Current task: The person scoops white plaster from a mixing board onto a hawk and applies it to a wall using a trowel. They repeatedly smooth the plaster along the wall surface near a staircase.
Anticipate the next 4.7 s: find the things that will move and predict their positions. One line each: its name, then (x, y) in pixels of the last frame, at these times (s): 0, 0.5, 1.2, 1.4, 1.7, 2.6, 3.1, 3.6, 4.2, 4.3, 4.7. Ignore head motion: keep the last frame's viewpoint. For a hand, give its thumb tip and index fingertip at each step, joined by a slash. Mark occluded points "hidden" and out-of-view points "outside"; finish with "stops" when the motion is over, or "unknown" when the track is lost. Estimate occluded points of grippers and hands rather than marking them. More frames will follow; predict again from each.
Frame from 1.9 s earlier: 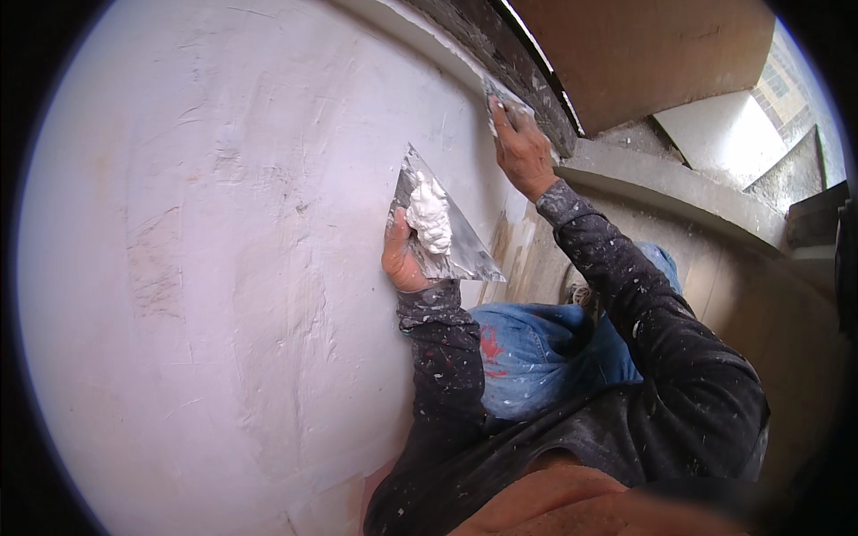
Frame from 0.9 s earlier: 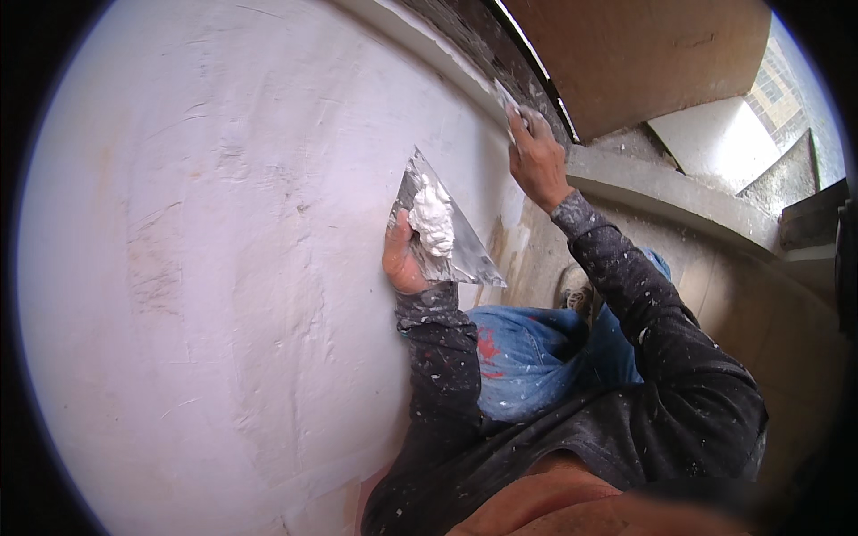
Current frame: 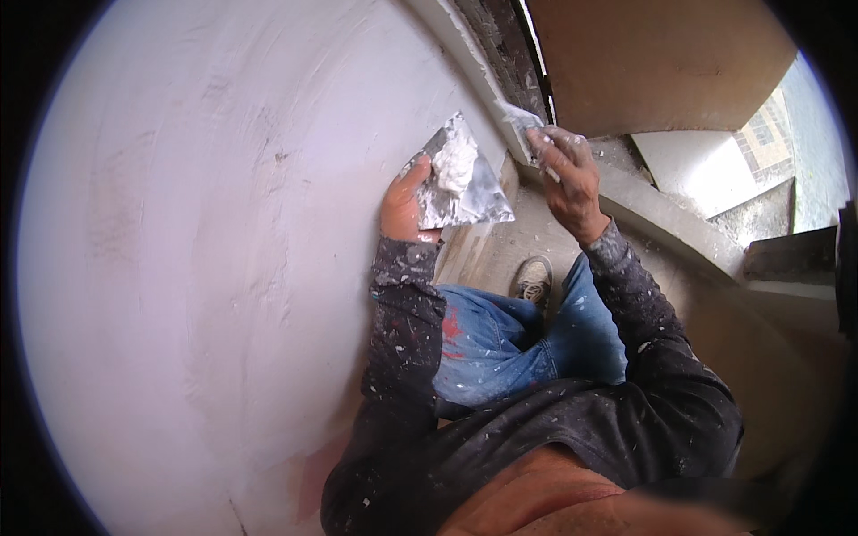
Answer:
wide metal blade loaded with white plaster: (459, 180) (420, 175) (421, 168) (426, 165) (459, 151) (421, 165) (437, 160) (463, 171) (429, 170) (431, 166) (417, 169)
small metal plastering scraper: (524, 129) (526, 152) (476, 35) (492, 16) (471, 103) (506, 104) (503, 26) (546, 108) (534, 88) (506, 54) (467, 19)
left hand: (419, 160)/(438, 146) (377, 161)/(397, 141) (374, 159)/(392, 132) (380, 157)/(398, 134) (406, 151)/(430, 126) (381, 154)/(398, 128) (395, 152)/(417, 128) (420, 154)/(446, 143) (390, 156)/(409, 135) (386, 156)/(404, 133) (374, 160)/(394, 135)
right hand: (547, 166)/(527, 135) (535, 155)/(528, 154) (471, 31)/(462, 29) (509, 11)/(481, 3) (535, 147)/(488, 101) (507, 76)/(509, 83) (524, 11)/(504, 4) (596, 134)/(552, 117) (560, 112)/(544, 80) (521, 88)/(514, 52) (465, 59)/(463, 24)

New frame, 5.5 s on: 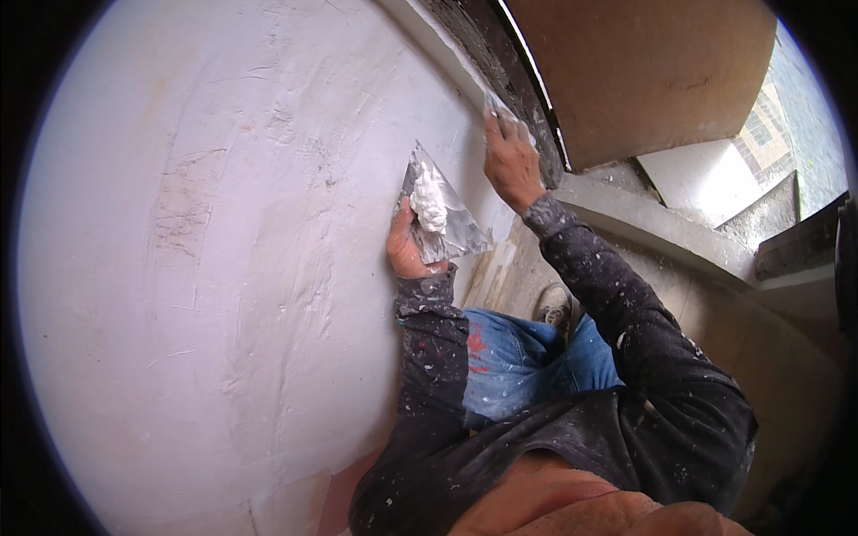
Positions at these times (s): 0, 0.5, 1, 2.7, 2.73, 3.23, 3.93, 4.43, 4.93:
wide metal blade loaded with white plaster: (437, 212) (435, 214) (433, 217) (460, 208) (462, 211) (443, 202) (444, 194) (458, 183) (450, 200)
small metal plastering scraper: (504, 118) (494, 105) (483, 97) (537, 163) (528, 162) (533, 172) (465, 65) (464, 178) (498, 70)
left hand: (398, 204)/(415, 183) (397, 205)/(415, 185) (398, 206)/(414, 184) (419, 203)/(434, 184) (425, 201)/(440, 184) (403, 198)/(417, 176) (402, 196)/(413, 173) (419, 187)/(434, 163) (408, 196)/(427, 178)
right hand: (494, 139)/(488, 105) (486, 130)/(479, 95) (479, 125)/(471, 88) (546, 192)/(532, 162) (550, 192)/(532, 162) (548, 168)/(541, 168) (470, 56)/(464, 61) (517, 184)/(459, 169) (521, 112)/(470, 87)

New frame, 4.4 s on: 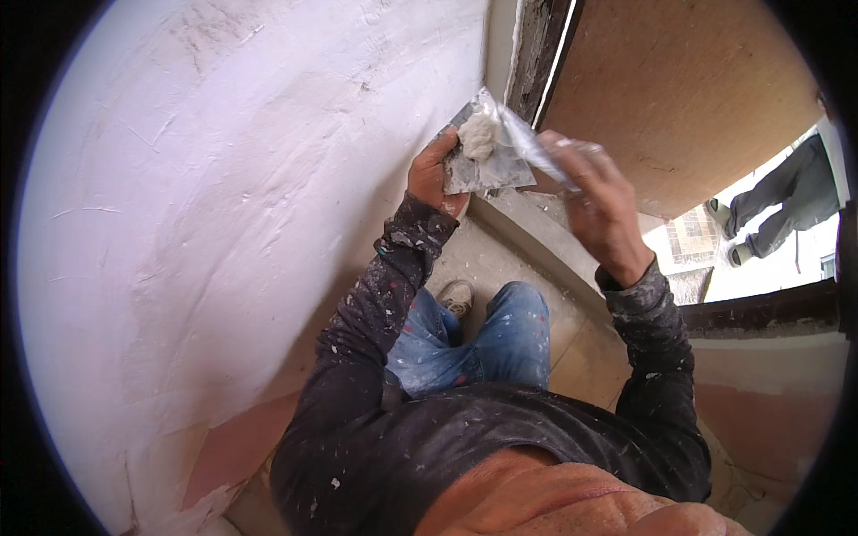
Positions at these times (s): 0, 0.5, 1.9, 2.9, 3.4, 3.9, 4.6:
wide metal blade loaded with white plaster: (484, 147) (475, 157) (476, 161) (512, 161) (505, 158) (504, 172) (509, 170)
small metal plastering scraper: (536, 147) (583, 91) (535, 121) (609, 128) (593, 173) (579, 82) (561, 98)
left hand: (448, 131)/(471, 120) (442, 133)/(462, 128) (436, 138)/(458, 130) (494, 122)/(514, 128) (484, 126)/(504, 134) (479, 128)/(505, 128) (475, 126)/(500, 125)
right hand: (568, 176)/(549, 140) (573, 128)/(557, 87) (556, 105)/(547, 107) (645, 154)/(624, 137) (627, 200)/(604, 176) (580, 103)/(587, 88) (542, 114)/(555, 87)

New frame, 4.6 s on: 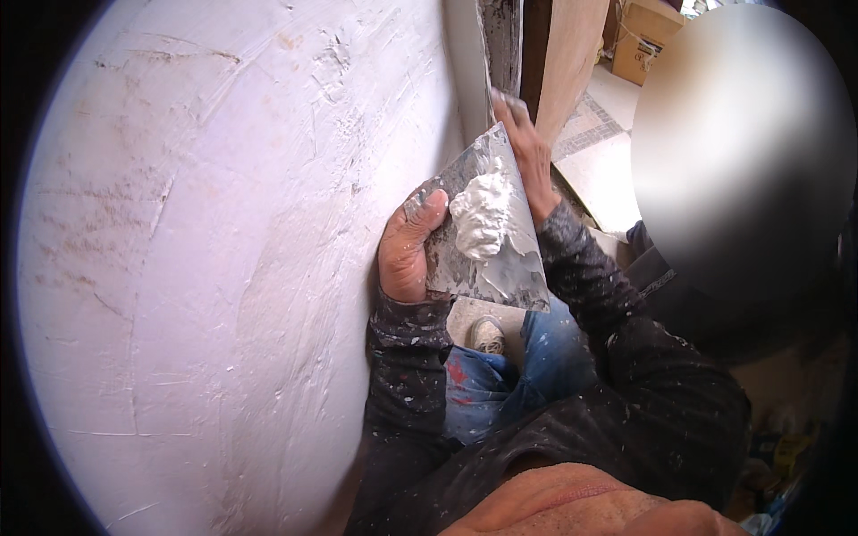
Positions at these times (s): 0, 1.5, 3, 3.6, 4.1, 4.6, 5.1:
wide metal blade loaded with white plaster: (484, 228) (467, 243) (461, 237) (479, 227) (474, 226) (449, 210) (439, 215)
small metal plastering scraper: (507, 105) (494, 65) (497, 165) (535, 45) (528, 153) (521, 170) (486, 164)
left hand: (426, 196)/(454, 178) (412, 215)/(440, 194) (410, 211)/(439, 189) (438, 200)/(462, 189) (430, 202)/(451, 191) (408, 199)/(427, 179) (396, 208)/(414, 186)
right hand: (495, 131)/(496, 96) (496, 109)/(499, 63) (503, 194)/(500, 159) (531, 84)/(487, 61) (522, 193)/(505, 178) (549, 195)/(530, 174) (491, 130)/(492, 133)

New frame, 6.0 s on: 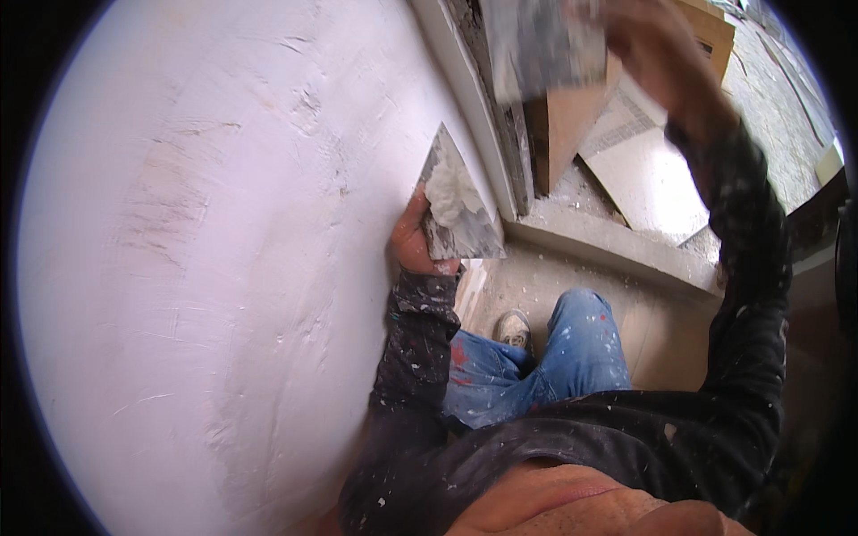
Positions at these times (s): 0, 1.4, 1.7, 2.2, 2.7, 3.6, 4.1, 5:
wide metal blade loaded with white plaster: (454, 201) (495, 213) (501, 217) (492, 215) (491, 219) (499, 234) (498, 268) (482, 276)
small metal plastering scraper: (543, 44) (567, 195) (549, 199) (550, 110) (445, 11) (437, 13) (442, 1) (439, 0)
left hand: (416, 194)/(436, 167) (468, 187)/(488, 185) (478, 193)/(499, 194) (468, 190)/(492, 184) (469, 193)/(491, 187) (487, 207)/(505, 210) (488, 230)/(512, 231) (465, 239)/(498, 235)
right hand: (580, 14)/(565, 17) (602, 194)/(569, 204) (585, 204)/(558, 215) (568, 136)/(558, 104) (457, 52)/(454, 7) (451, 61)/(443, 14) (459, 54)/(451, 6) (449, 50)/(447, 4)

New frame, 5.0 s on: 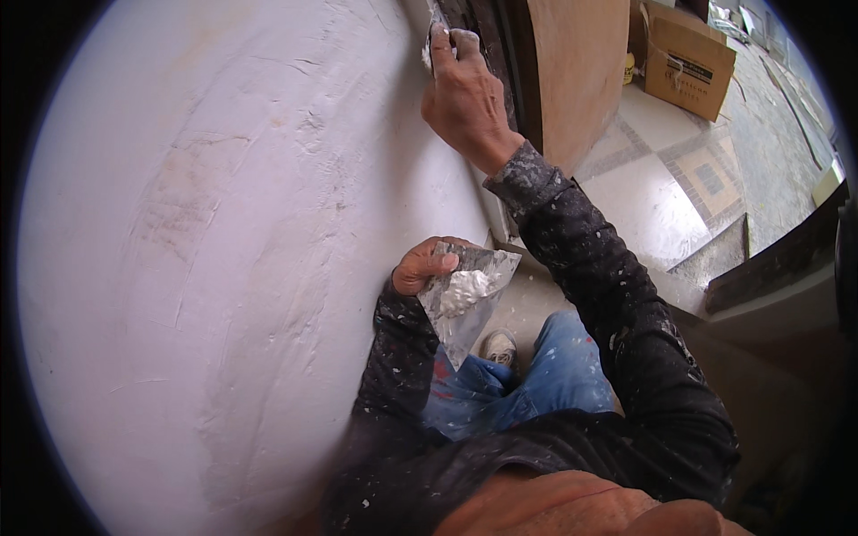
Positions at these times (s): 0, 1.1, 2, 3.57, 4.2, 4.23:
wide metal blade loaded with white plaster: (464, 292) (465, 292) (475, 235) (478, 243) (486, 263) (487, 261)
small metal plastering scraper: (437, 29) (460, 85) (538, 186) (453, 43) (473, 115) (472, 105)
left hand: (448, 257)/(481, 254) (451, 255)/(483, 251) (453, 211)/(477, 208) (463, 217)/(484, 217) (473, 235)/(489, 237) (476, 234)/(492, 236)
right hand: (444, 78)/(445, 33) (465, 128)/(463, 84) (570, 191)/(536, 194) (459, 80)/(460, 41) (479, 156)/(476, 115) (478, 146)/(475, 104)

